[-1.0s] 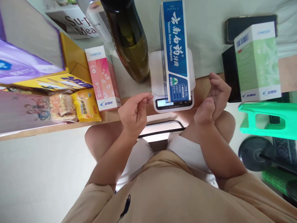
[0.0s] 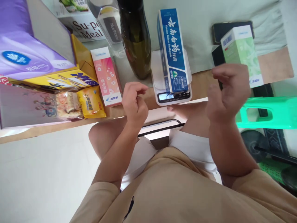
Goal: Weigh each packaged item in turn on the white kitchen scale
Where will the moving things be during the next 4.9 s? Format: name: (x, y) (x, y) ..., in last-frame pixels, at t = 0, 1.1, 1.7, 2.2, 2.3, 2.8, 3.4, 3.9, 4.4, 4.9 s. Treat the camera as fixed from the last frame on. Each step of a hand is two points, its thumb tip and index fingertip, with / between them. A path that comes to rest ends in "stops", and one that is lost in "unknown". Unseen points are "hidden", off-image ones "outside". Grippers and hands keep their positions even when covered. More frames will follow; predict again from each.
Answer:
blue toothpaste box: (172, 51) (255, 11) (259, 30) (257, 37) (256, 37) (256, 40) stops
pink and white carton: (107, 76) (107, 76) (107, 76) (107, 76) (107, 76) (107, 76) (107, 76) (106, 76) (118, 96) (165, 112)
left hand: (143, 89)/(148, 92) (141, 105)/(146, 110) (146, 102)/(151, 107) (145, 104)/(150, 109) (145, 103)/(150, 109) (145, 103)/(150, 108) (125, 105)/(132, 108) (111, 97)/(102, 84) (134, 131)/(133, 119) (176, 172)/(180, 163)
right hand: (208, 87)/(207, 73) (245, 50)/outside (255, 50)/(273, 23) (251, 54)/(275, 27) (250, 55)/(276, 27) (245, 54)/(276, 26) outside (112, 103)/(118, 88) (130, 123)/(134, 101) (178, 140)/(182, 115)

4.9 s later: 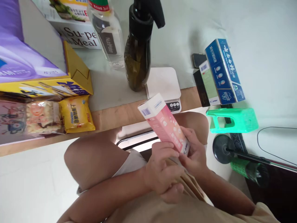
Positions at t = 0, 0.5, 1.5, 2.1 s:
pink and white carton: (165, 125) (168, 78) (171, 80) (171, 80)
left hand: (180, 186)/(181, 175) (161, 138)/(162, 128) (161, 122)/(160, 115) (159, 120)/(159, 114)
right hand: (174, 151)/(177, 127) (168, 99)/(178, 84) (191, 115)/(186, 109) (193, 112)/(189, 106)

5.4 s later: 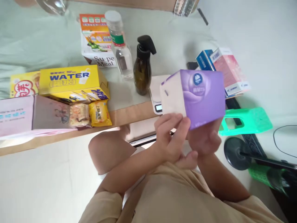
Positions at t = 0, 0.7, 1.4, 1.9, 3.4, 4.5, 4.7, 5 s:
purple tissue pack: hidden (168, 82) (168, 81) (168, 81) (254, 33) hidden hidden hidden

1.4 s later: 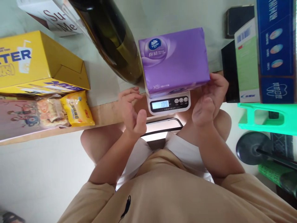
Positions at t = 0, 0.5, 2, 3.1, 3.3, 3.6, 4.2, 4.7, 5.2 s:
dark green pump bottle: (114, 38) (114, 38) (114, 38) (114, 38) (114, 38) (114, 38) (114, 38) (114, 38) (108, 20)
left hand: (143, 112)/(144, 99) (142, 112)/(144, 99) (124, 131)/(131, 116) (117, 117)/(123, 102) (119, 118)/(124, 102) (114, 120)/(123, 103) outside outside (102, 84)/(96, 34)
right hand: (206, 99)/(205, 77) (211, 95)/(209, 75) unknown

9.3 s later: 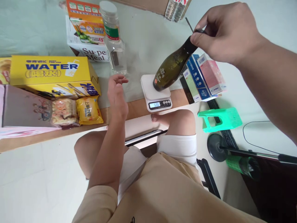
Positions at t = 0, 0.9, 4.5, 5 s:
dark green pump bottle: (174, 65) (198, 80) (191, 79) (191, 79)
left hand: (117, 84)/(122, 79) (120, 84)/(125, 78) (138, 91)/(125, 80) (132, 93)/(133, 93)
right hand: (193, 40)/(192, 35) (214, 67)/(215, 64) unknown

